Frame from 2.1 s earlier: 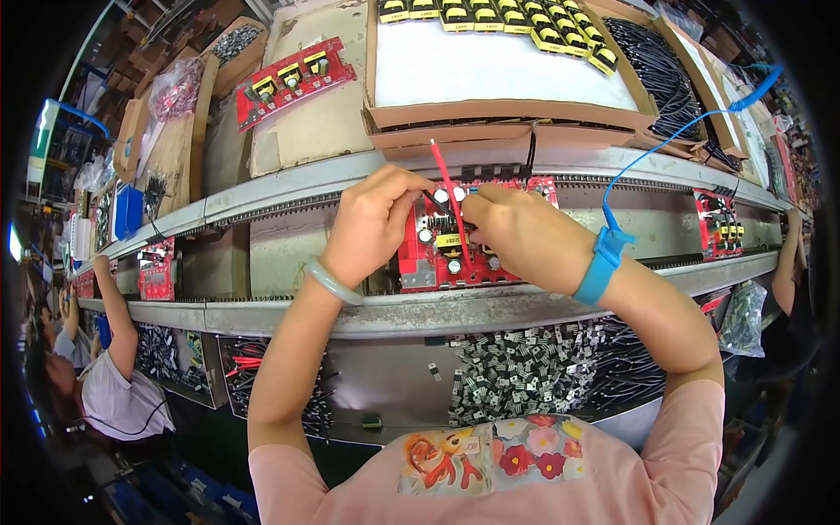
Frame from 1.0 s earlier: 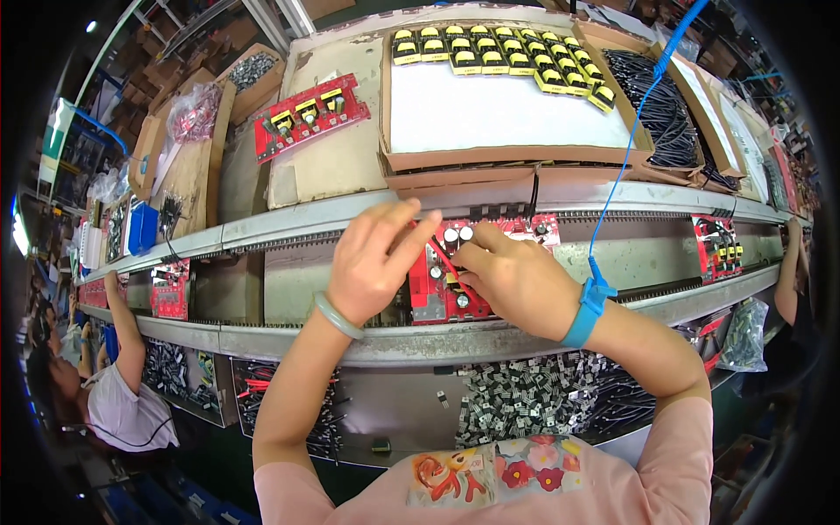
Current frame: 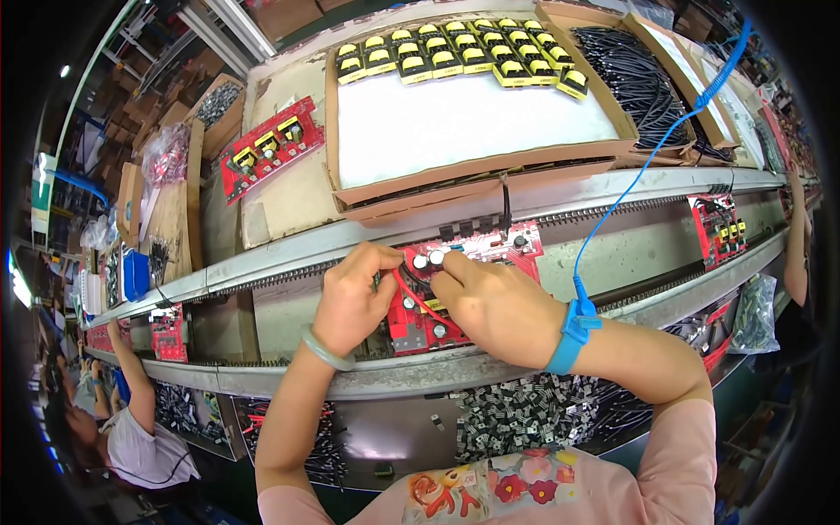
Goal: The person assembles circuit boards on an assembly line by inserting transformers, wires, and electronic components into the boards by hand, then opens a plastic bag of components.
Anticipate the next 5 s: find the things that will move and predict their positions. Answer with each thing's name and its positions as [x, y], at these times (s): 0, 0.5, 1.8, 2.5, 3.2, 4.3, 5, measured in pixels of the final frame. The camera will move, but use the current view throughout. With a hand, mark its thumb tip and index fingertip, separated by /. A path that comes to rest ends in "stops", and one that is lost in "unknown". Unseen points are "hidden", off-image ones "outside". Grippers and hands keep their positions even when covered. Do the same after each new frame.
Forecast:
red circuit board with yellow transformers: [462, 289] [464, 286] [729, 225] [746, 208] [748, 210] [772, 255] [772, 255]
red circuit board without transformers: [168, 333] [168, 333] [168, 333] [166, 337] [199, 336] [341, 308] [442, 284]
left hand: [389, 273]/[394, 264] [364, 305]/[373, 267] [451, 310]/[459, 289] [189, 324]/[189, 322] [237, 321]/[237, 320] [395, 288]/[396, 286] [501, 373]/[481, 374]
right hand: [459, 308]/[456, 296] [466, 325]/[471, 308] [689, 245]/[698, 233] [728, 223]/[730, 214] [726, 220]/[729, 213] [528, 440]/[529, 430] [758, 328]/[762, 347]

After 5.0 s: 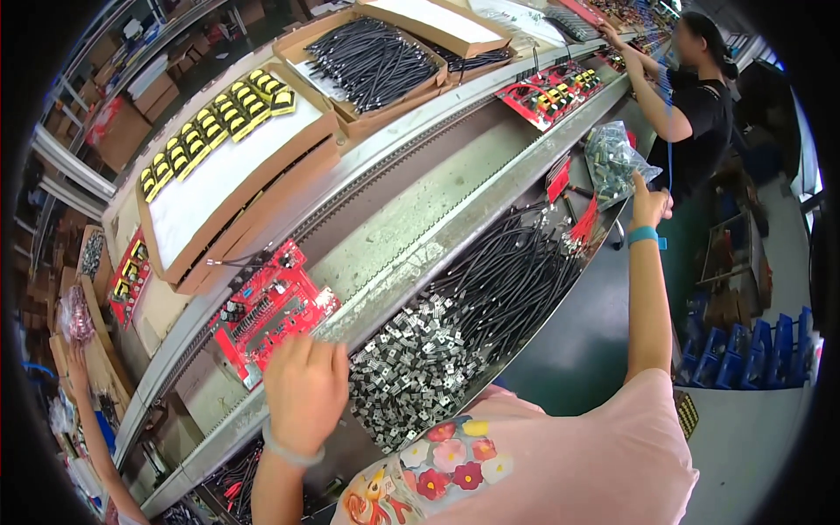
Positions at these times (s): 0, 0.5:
clear plastic bag of capacitors: [616, 163] [653, 136]
left hand: [341, 354]/[325, 363] [343, 418]/[344, 399]
right hand: [627, 171]/[647, 183] [670, 107]/[671, 107]

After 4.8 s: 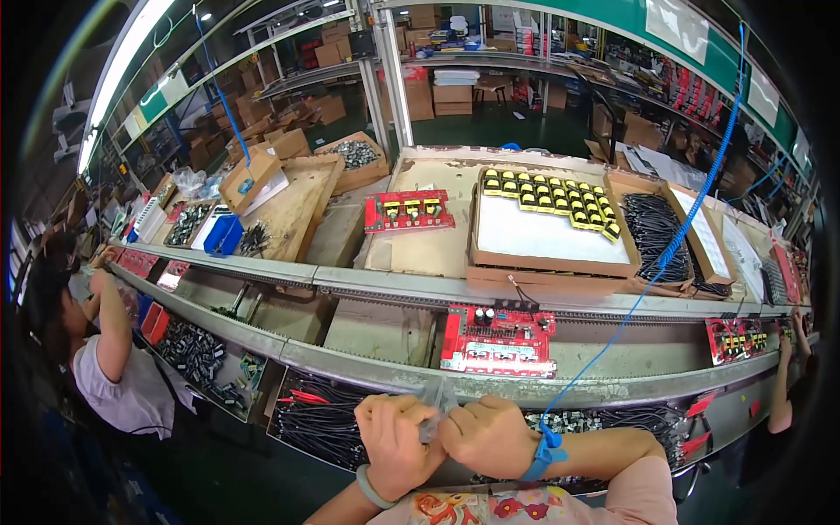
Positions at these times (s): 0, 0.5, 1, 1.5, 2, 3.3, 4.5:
clear plastic bag of capacitors: [434, 409] [443, 439] [446, 441] [449, 438] [429, 421] [475, 454] [451, 436]
left hand: [439, 428]/[428, 412] [416, 474]/[426, 434] [406, 482]/[422, 446] [401, 479]/[405, 427] [441, 479]/[406, 402] [450, 508]/[435, 442] [399, 453]/[386, 434]
right hand: [456, 436]/[462, 436] [479, 468]/[490, 459] [515, 477]/[521, 465] [518, 452]/[521, 437] [477, 448]/[463, 374] [498, 403]/[480, 405] [500, 417]/[490, 404]

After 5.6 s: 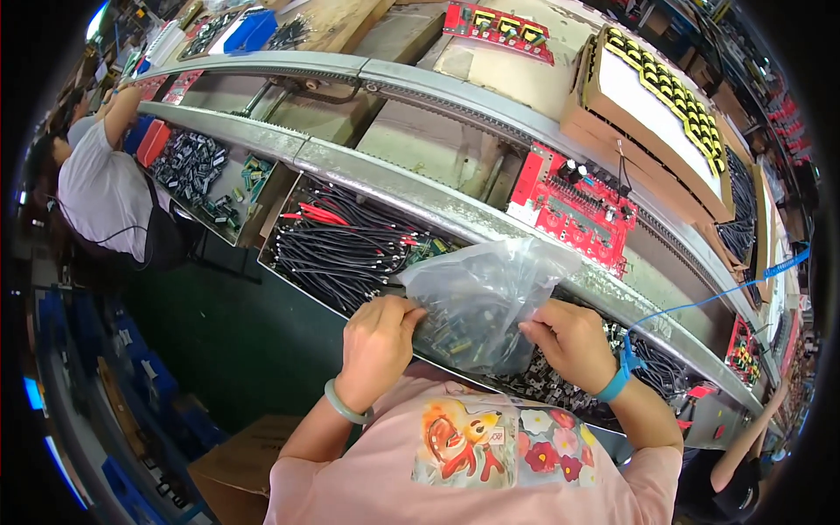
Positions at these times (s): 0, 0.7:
clear plastic bag of capacitors: [483, 304] [484, 281]
left hand: [418, 314]/[408, 311] [404, 282]/[405, 288]
right hand: [522, 332]/[535, 323] [556, 273]/[557, 305]

